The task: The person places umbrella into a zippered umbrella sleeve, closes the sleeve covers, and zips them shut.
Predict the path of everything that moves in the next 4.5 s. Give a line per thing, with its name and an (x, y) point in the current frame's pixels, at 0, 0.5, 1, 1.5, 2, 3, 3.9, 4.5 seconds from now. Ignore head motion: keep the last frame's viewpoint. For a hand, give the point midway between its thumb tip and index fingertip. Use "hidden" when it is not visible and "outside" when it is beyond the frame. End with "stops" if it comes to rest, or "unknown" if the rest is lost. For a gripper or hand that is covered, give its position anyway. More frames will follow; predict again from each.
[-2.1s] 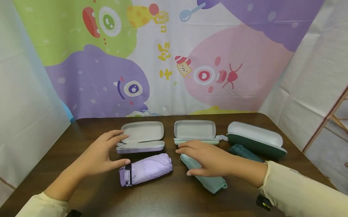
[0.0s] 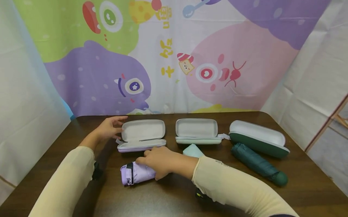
lavender folded umbrella: (147, 171) (147, 173) (148, 168) (150, 152) (145, 150) stops
lavender zippered umbrella case: (143, 136) (141, 138) (142, 139) (143, 140) (143, 141) (145, 142) (147, 143) (146, 148)
left hand: (127, 123) (125, 125) (126, 125) (127, 126) (126, 127) (129, 128) (129, 133) (131, 141)
right hand: (147, 168) (146, 169) (148, 164) (148, 150) (146, 146) (147, 148) (158, 126) (161, 137)

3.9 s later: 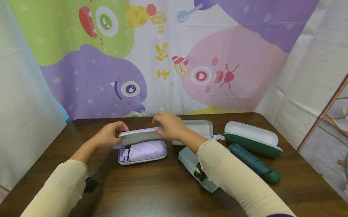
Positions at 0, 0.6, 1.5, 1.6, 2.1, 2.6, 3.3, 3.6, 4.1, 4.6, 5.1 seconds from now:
lavender zippered umbrella case: (142, 145) (142, 149) (142, 152) (142, 152) (142, 152) (143, 151) (144, 153) (144, 153) (143, 152) (142, 145) (147, 138)
left hand: (125, 135) (128, 143) (130, 153) (130, 153) (129, 148) (132, 146) (135, 150) (132, 148) (130, 146) (126, 140) (127, 126)
right hand: (154, 128) (157, 138) (159, 150) (159, 150) (158, 145) (165, 138) (163, 138) (161, 134) (161, 139) (158, 138) (161, 134)

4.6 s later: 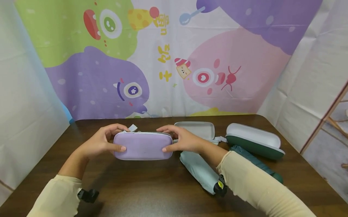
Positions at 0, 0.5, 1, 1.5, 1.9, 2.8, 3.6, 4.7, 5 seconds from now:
lavender zippered umbrella case: (144, 146) (149, 139) (149, 130) (149, 134) (154, 137) (152, 137) (139, 126) (143, 122) (145, 122)
left hand: (128, 140) (129, 127) (136, 124) (137, 124) (142, 126) (141, 127) (127, 120) (131, 119) (129, 118)
right hand: (159, 139) (163, 135) (161, 133) (165, 128) (161, 124) (162, 127) (163, 134) (160, 141) (165, 139)

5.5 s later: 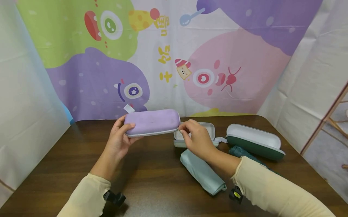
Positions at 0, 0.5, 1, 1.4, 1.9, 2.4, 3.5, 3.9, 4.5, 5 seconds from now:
lavender zippered umbrella case: (152, 123) (156, 125) (163, 123) (165, 124) (160, 130) (159, 140) (148, 130) (149, 129) (157, 129) (158, 132)
left hand: (133, 119) (140, 124) (148, 126) (151, 126) (147, 129) (149, 126) (135, 124) (134, 125) (135, 125) (138, 129)
right hand: (178, 130) (180, 123) (168, 132) (172, 132) (173, 133) (174, 136) (172, 139) (172, 136) (184, 129) (187, 127)

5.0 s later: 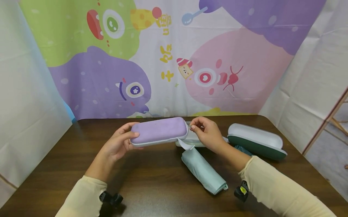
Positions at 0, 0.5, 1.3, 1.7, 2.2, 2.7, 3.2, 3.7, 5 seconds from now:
lavender zippered umbrella case: (159, 131) (157, 130) (158, 129) (154, 129) (149, 133) (135, 137) (121, 141) (118, 145) (124, 147)
left hand: (140, 129) (138, 129) (140, 128) (136, 126) (132, 127) (118, 130) (106, 133) (104, 137) (109, 141)
right hand: (189, 126) (185, 131) (182, 135) (183, 136) (190, 139) (198, 140) (204, 138) (202, 148) (192, 161)

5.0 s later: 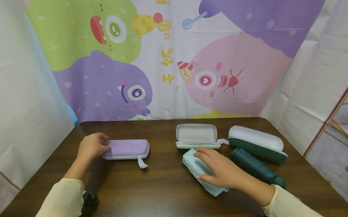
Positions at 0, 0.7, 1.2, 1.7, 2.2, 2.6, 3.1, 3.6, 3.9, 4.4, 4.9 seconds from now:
mint green folded umbrella: (204, 172) (204, 172) (205, 173) (205, 173) (208, 174) (213, 167) (213, 157) (214, 151) (216, 148) (214, 145) (204, 150)
mint green zippered umbrella case: (197, 136) (197, 136) (197, 136) (197, 136) (197, 136) (197, 136) (197, 137) (198, 139) (199, 140) (200, 142) (203, 144)
left hand: (111, 142) (133, 137) (156, 137) (171, 133) (174, 124) (178, 125) (178, 127) (181, 126) (183, 126) stops
right hand: (192, 163) (192, 164) (192, 164) (193, 164) (197, 166) (203, 159) (203, 151) (202, 147) (204, 145) (204, 143) (196, 147)

